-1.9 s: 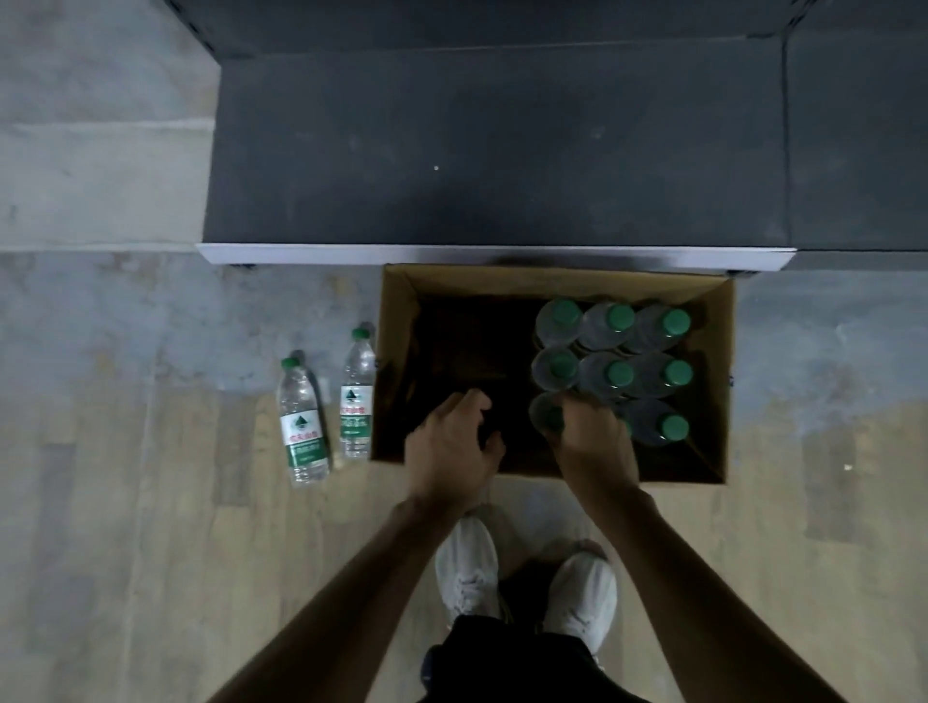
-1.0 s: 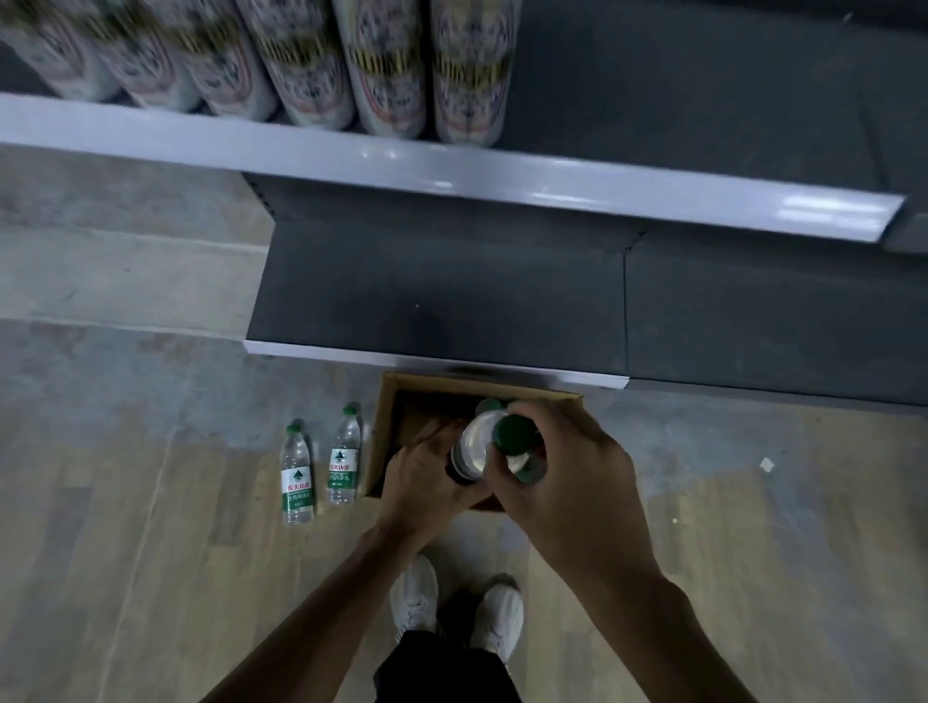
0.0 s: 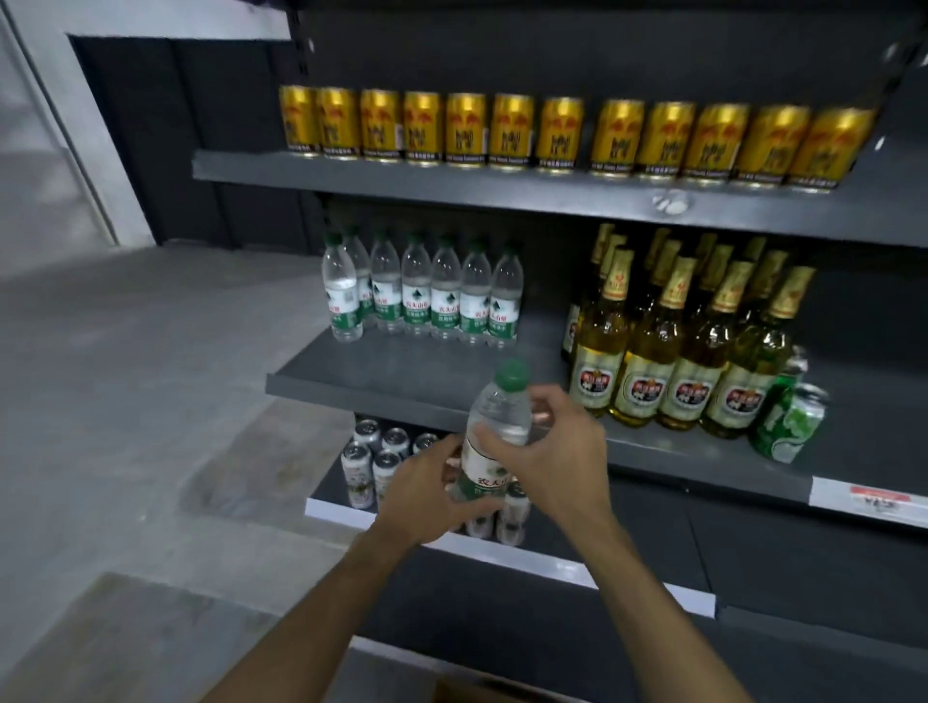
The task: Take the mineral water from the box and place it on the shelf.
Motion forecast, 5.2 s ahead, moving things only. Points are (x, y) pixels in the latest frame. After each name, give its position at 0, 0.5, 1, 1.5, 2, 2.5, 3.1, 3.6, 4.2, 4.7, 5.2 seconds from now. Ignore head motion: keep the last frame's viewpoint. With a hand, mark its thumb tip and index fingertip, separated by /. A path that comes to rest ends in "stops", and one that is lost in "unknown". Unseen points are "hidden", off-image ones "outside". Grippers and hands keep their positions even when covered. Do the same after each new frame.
green-capped mineral water bottle: (494, 435) (374, 353) (344, 323) (358, 309) (360, 320) (363, 303) (372, 294) stops
left hand: (506, 500)/(479, 453) (381, 423)/(373, 404) (353, 377)/(348, 367) (369, 355)/(360, 346) (358, 349)/(355, 334) (358, 329)/(328, 309) (366, 320)/(325, 298) (369, 317)/(325, 298) (368, 321)/(328, 298) (369, 325)/(350, 290) (391, 339)/(381, 314)
right hand: (476, 431)/(514, 401) (332, 335)/(374, 318) (298, 295)/(330, 269) (326, 290)/(352, 266) (330, 300)/(358, 282) (338, 284)/(367, 269) (348, 277)/(381, 258) (350, 279)/(382, 257) (353, 281)/(383, 260) (362, 290)/(381, 279) (383, 298)/(405, 282)

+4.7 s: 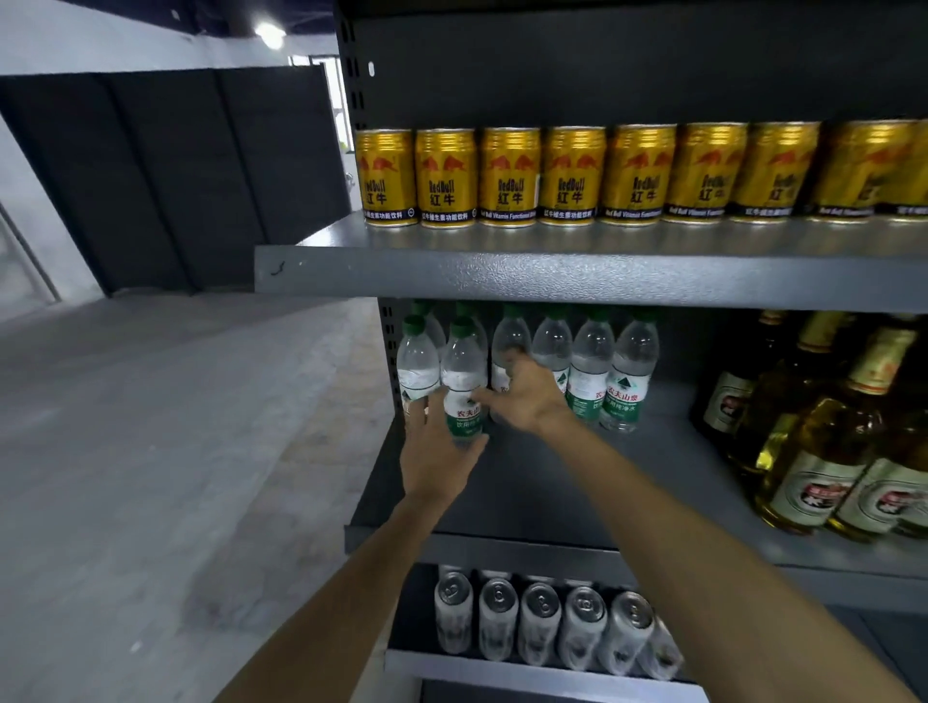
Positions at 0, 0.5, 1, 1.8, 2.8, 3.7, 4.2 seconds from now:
left hand: (486, 439)/(449, 391) (554, 477)/(529, 438) (523, 595)/(495, 581) outside outside outside outside
right hand: (472, 393)/(492, 371) (539, 420)/(558, 387) (511, 540)/(535, 507) outside outside outside outside

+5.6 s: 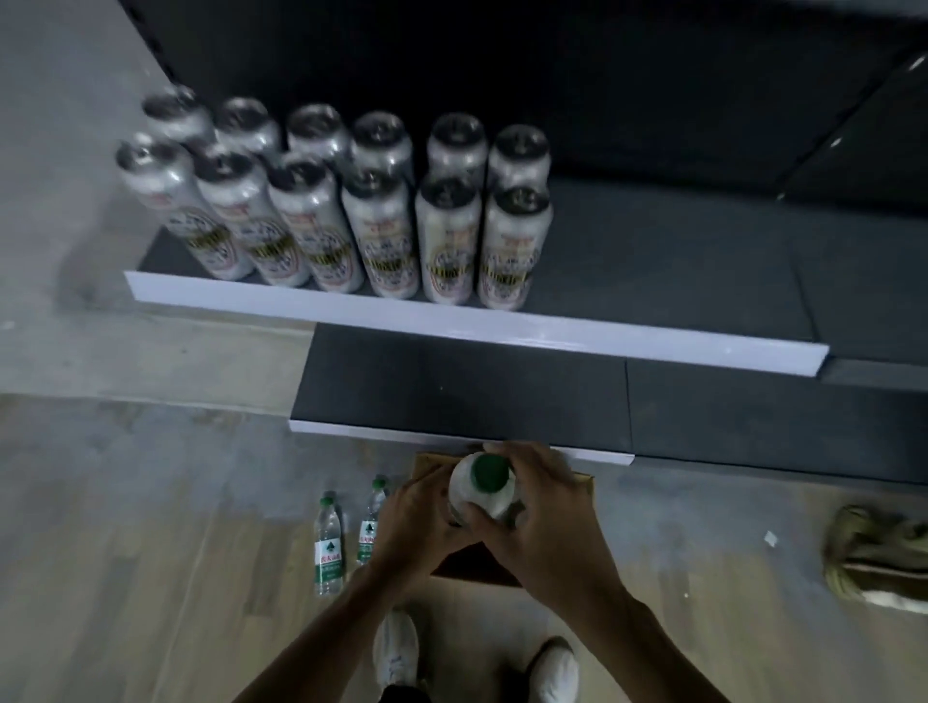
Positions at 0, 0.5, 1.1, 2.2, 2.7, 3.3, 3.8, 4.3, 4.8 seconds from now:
green-capped mineral water bottle: (483, 488) (507, 140) hidden outside outside outside outside outside outside
left hand: (495, 505)/(468, 468) (534, 332)/(472, 286) unknown
right hand: (457, 505)/(485, 449) (390, 42)/outside unknown

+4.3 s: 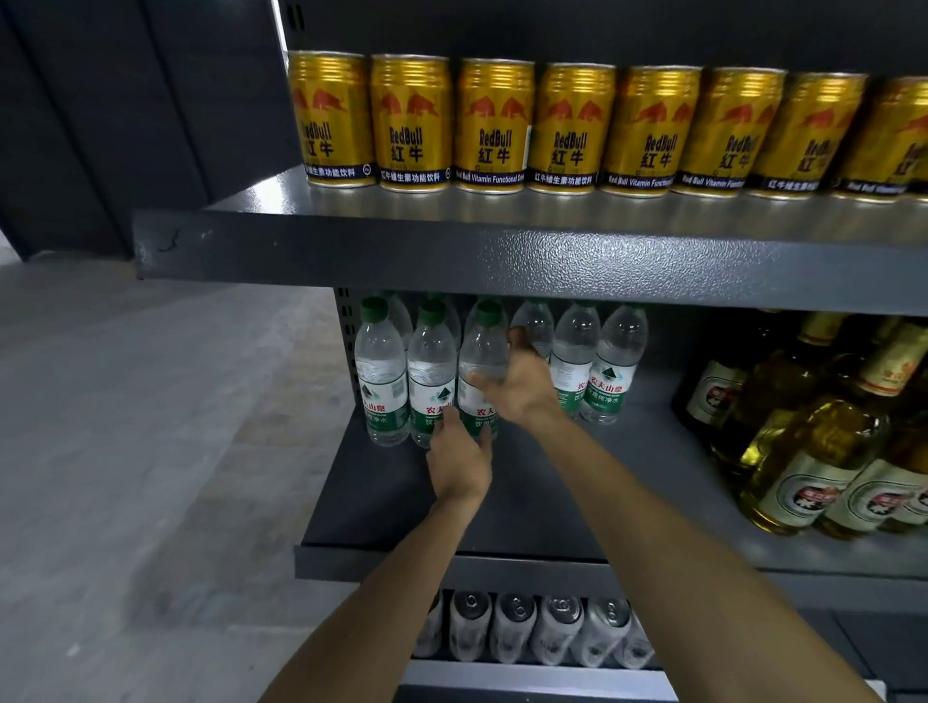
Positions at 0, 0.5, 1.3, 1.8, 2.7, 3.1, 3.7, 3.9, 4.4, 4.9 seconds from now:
left hand: (486, 426)/(463, 416) (487, 432)/(465, 422) (573, 455)/(556, 433) (610, 524)/(591, 491) outside/(891, 670) outside outside outside outside outside
right hand: (469, 372)/(499, 342) (472, 377)/(501, 347) (594, 424)/(608, 398) (680, 496)/(682, 470) outside outside outside outside outside outside

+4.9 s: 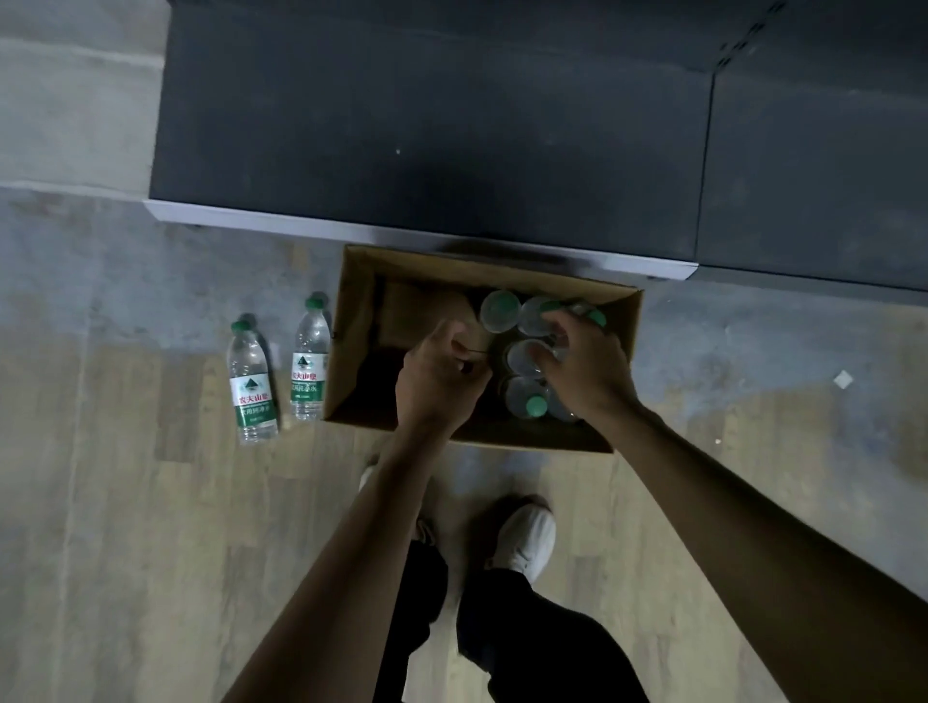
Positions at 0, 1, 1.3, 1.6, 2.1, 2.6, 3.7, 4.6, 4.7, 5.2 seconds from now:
green-capped mineral water bottle: (500, 310) (490, 319) (471, 346) (458, 326) hidden hidden hidden hidden hidden hidden
left hand: (485, 358)/(471, 333) (453, 363)/(443, 334) (465, 392)/(429, 338) (472, 362)/(445, 332) unknown
right hand: (527, 342)/(541, 314) (497, 333)/(497, 314) (457, 352)/(478, 331) (412, 345)/(459, 298) unknown

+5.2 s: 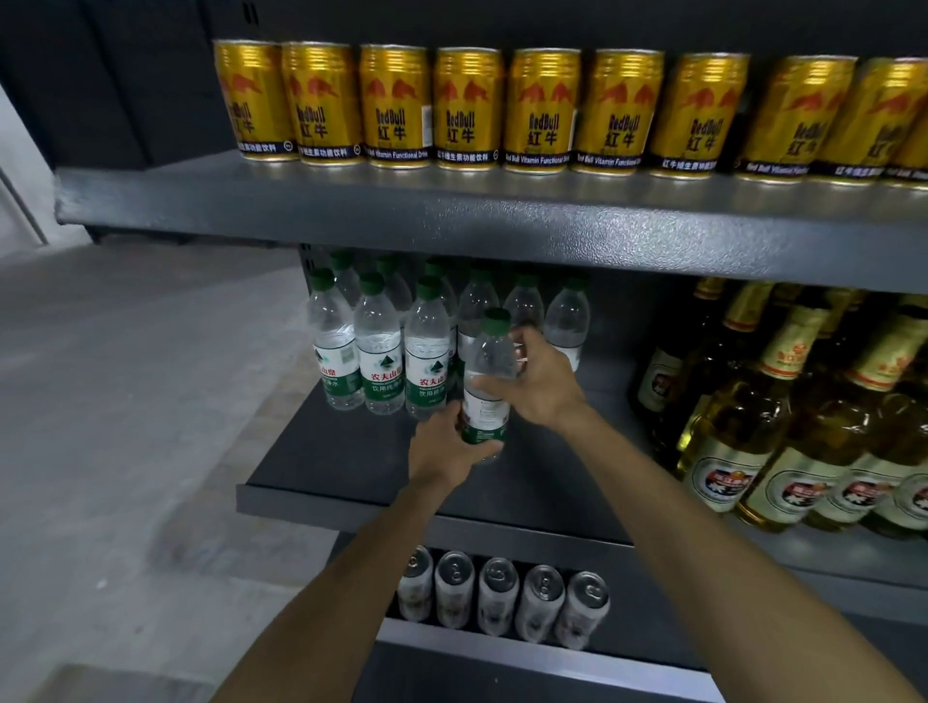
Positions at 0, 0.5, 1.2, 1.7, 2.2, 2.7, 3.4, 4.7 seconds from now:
green-capped mineral water bottle: (489, 384) (478, 360) (473, 348) (474, 347) (474, 351) (474, 351) (474, 351) hidden
left hand: (503, 446)/(473, 416) (487, 418)/(454, 395) (480, 403)/(451, 383) (484, 410)/(452, 386) (475, 442)/(455, 414) (503, 443)/(488, 417) (757, 699)/(732, 666) outside
right hand: (470, 384)/(500, 348) (459, 361)/(490, 329) (454, 347)/(488, 311) (450, 348)/(487, 311) (492, 414)/(511, 357) (532, 418)/(545, 382) (842, 672)/(831, 631) outside

